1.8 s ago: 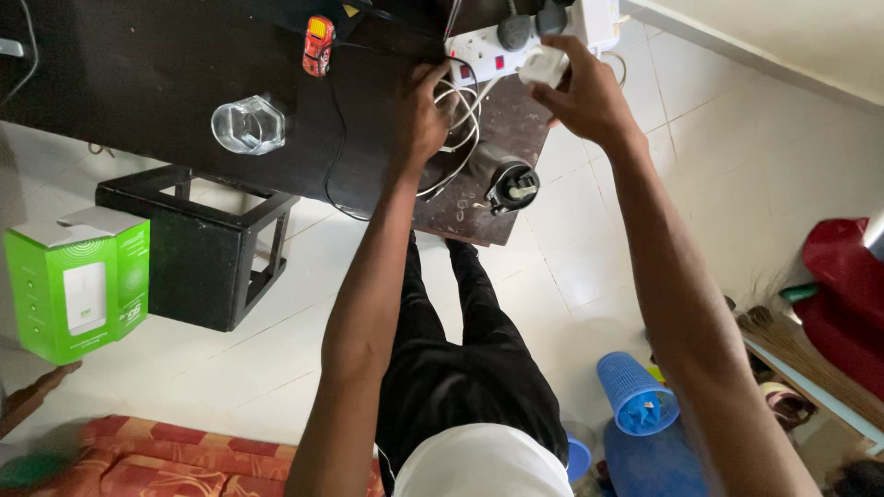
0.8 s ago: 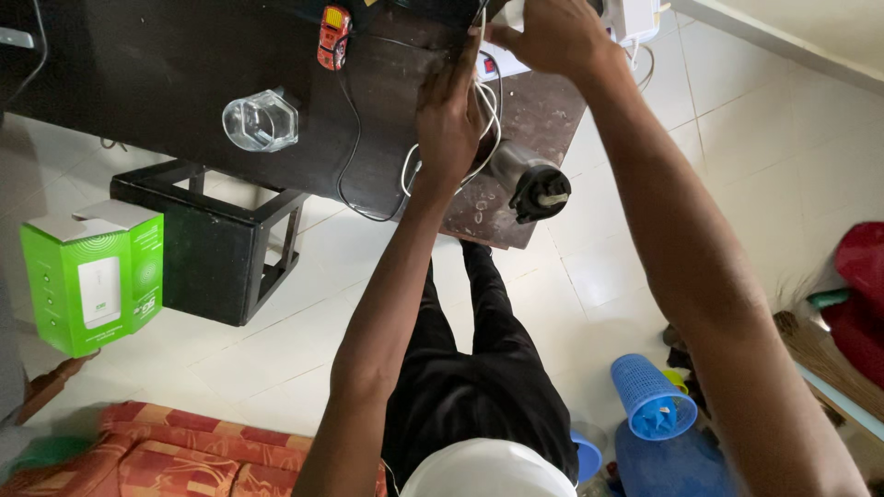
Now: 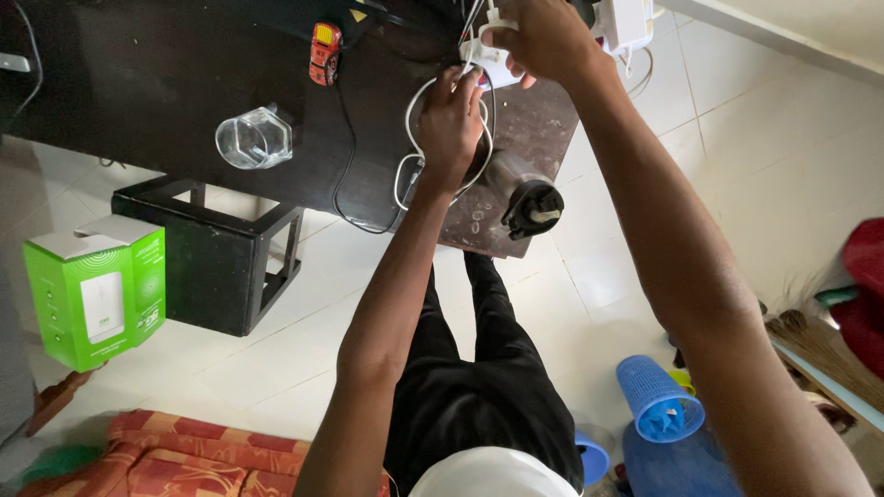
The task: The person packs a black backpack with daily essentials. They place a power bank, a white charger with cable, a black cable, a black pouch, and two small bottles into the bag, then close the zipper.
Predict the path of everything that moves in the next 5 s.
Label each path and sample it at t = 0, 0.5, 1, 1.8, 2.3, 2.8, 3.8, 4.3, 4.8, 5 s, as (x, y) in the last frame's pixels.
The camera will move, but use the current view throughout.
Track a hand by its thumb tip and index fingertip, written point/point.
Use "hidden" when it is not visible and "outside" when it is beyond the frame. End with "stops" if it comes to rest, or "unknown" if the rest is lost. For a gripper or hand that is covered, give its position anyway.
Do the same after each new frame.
left hand: (481, 87)/(475, 69) (479, 83)/(470, 86) (471, 99)/(465, 91) (453, 140)/(452, 123) (473, 134)/(461, 92) (477, 96)/(462, 62) (319, 300)/(298, 283) outside outside outside
right hand: (490, 30)/(496, 33) (493, 29)/(496, 31) (503, 25)/(518, 2) (528, 83)/(517, 57) (513, 63)/(492, 36) (483, 19)/(471, 12) (328, 312)/(314, 286) outside outside outside

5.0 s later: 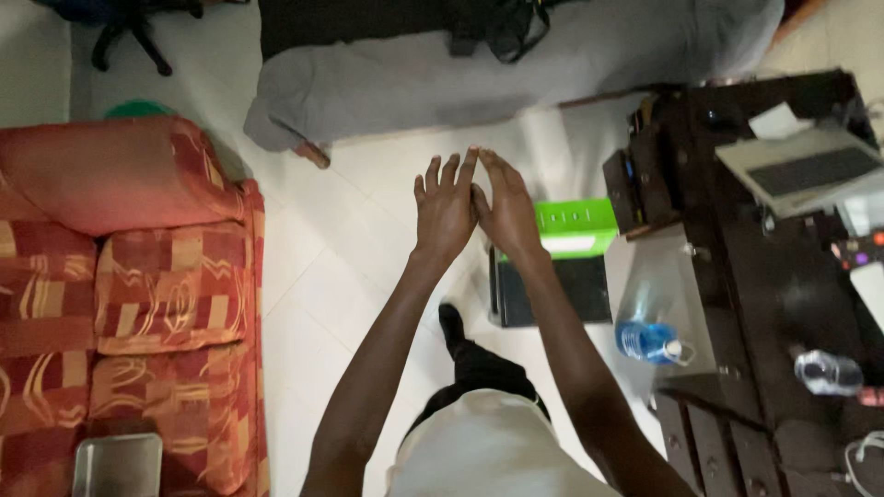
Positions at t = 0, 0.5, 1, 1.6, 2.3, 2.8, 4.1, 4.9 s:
coiled black cable: hidden hidden hidden hidden hidden hidden outside (667, 161)
black backpack: (495, 25) (495, 25) (495, 25) (495, 25) (490, 32) (493, 32) outside outside
left hand: (467, 193)/(469, 148) (421, 55)/(423, 15) outside outside outside outside outside (669, 125)/(683, 134)
right hand: (474, 184)/(483, 146) (427, 52)/(433, 16) outside outside outside outside outside (676, 169)/(684, 177)

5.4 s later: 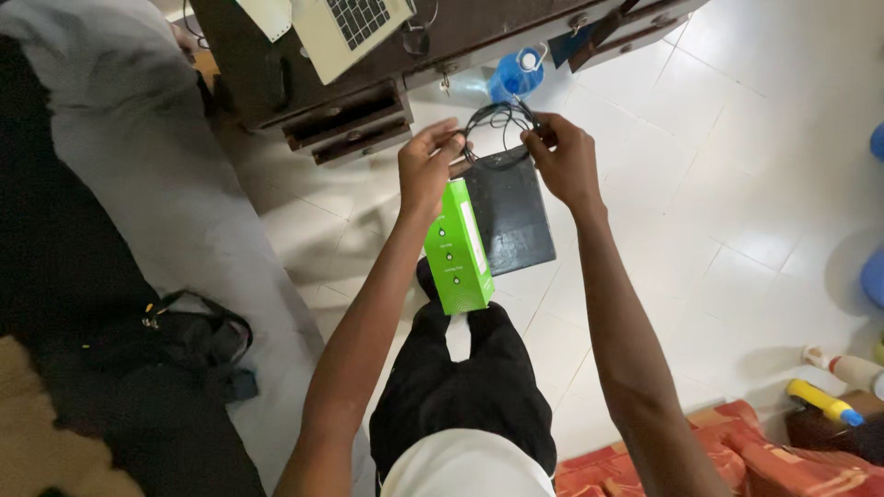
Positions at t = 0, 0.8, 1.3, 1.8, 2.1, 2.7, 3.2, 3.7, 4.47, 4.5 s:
coiled black cable: (500, 134) (477, 14) (466, 11) (466, 11) (466, 11) hidden hidden hidden hidden hidden
black backpack: (145, 380) (145, 380) (145, 380) (145, 380) (145, 380) (145, 380) (145, 380) (157, 370) (132, 399) (132, 400)
left hand: (458, 140)/(458, 125) (455, 37)/(444, 33) (455, 38)/(439, 31) (429, 75)/(424, 61) (312, 250)/(307, 237) outside (85, 481)/(76, 476) (154, 388)/(145, 383) (156, 420)/(146, 428) (156, 422)/(146, 431)
right hand: (525, 136)/(532, 119) outside outside (432, 67)/(428, 59) (328, 242)/(323, 232) outside (106, 448)/(100, 440) (164, 366)/(154, 355) (90, 426)/(79, 430) (86, 430)/(76, 433)

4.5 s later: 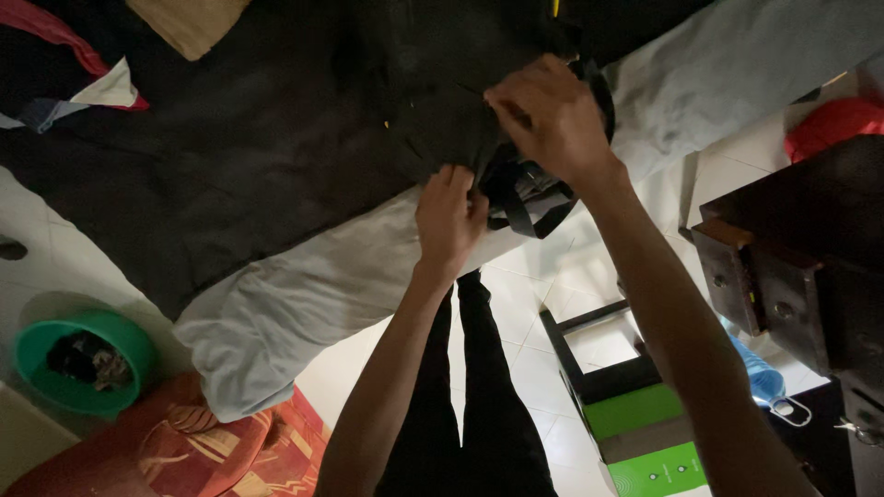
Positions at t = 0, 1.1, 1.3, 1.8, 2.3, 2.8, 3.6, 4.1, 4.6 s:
black backpack: (463, 90) (458, 30) stops
soft black pouch: hidden (525, 178) (521, 181) (689, 231) outside outside outside outside outside
left hand: (476, 189)/(469, 185) (489, 244)/(478, 247) (495, 234)/(478, 241) (639, 317)/(599, 295) outside outside unknown
right hand: (495, 111)/(496, 100) (497, 90)/(504, 59) (531, 91)/(537, 68) (802, 228)/(817, 204) outside outside outside outside unknown

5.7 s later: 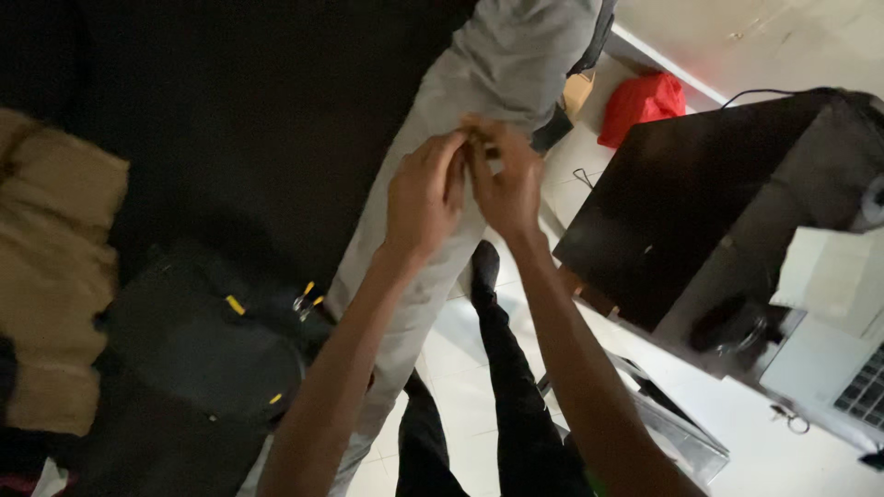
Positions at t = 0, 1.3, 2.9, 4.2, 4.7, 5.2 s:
black backpack: (207, 345) (251, 381) (263, 406) (234, 427) stops
black oval zippered case: hidden hidden hidden (281, 469) (315, 464) (322, 465)
left hand: (458, 159)/(461, 134) (302, 394)/(289, 384) (168, 413)/(169, 420) (300, 495)/(253, 437) (318, 493)/(295, 438) (325, 496)/(313, 438)
right hand: (474, 140)/(469, 117) (312, 375)/(314, 356) (268, 394)/(279, 373) outside/(323, 490) (324, 450)/(324, 428) (322, 443)/(324, 432)

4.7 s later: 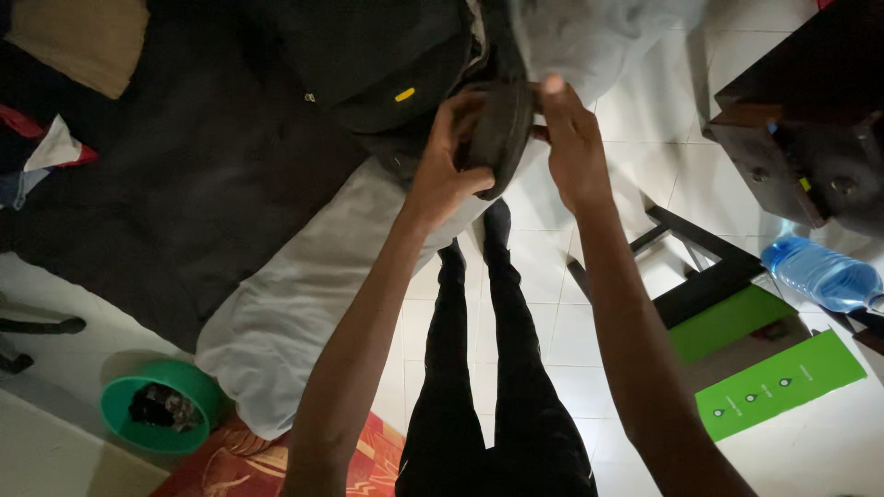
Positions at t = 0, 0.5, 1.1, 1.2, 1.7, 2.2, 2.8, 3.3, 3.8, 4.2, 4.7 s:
black oval zippered case: (500, 135) (507, 141) (526, 112) (523, 110) (516, 93) (520, 99) (618, 134) (665, 212) (774, 310) (812, 348) outside
left hand: (489, 179)/(480, 91) (492, 190)/(495, 110) (542, 139)/(503, 70) (536, 122)/(495, 70) (493, 112)/(470, 75) (513, 110)/(478, 60) (620, 142)/(602, 72) (664, 177)/(681, 163) (772, 334)/(774, 270) (824, 353)/(831, 313) (821, 253)/(814, 230)
right hand: (550, 91)/(524, 90) (542, 87)/(532, 88) (557, 108)/(560, 99) (550, 127)/(550, 116) (545, 154)/(548, 147) (540, 163)/(545, 156) (684, 49)/(671, 43) (801, 182)/(825, 115) (864, 340)/(815, 289) (836, 376)/(829, 338) outside

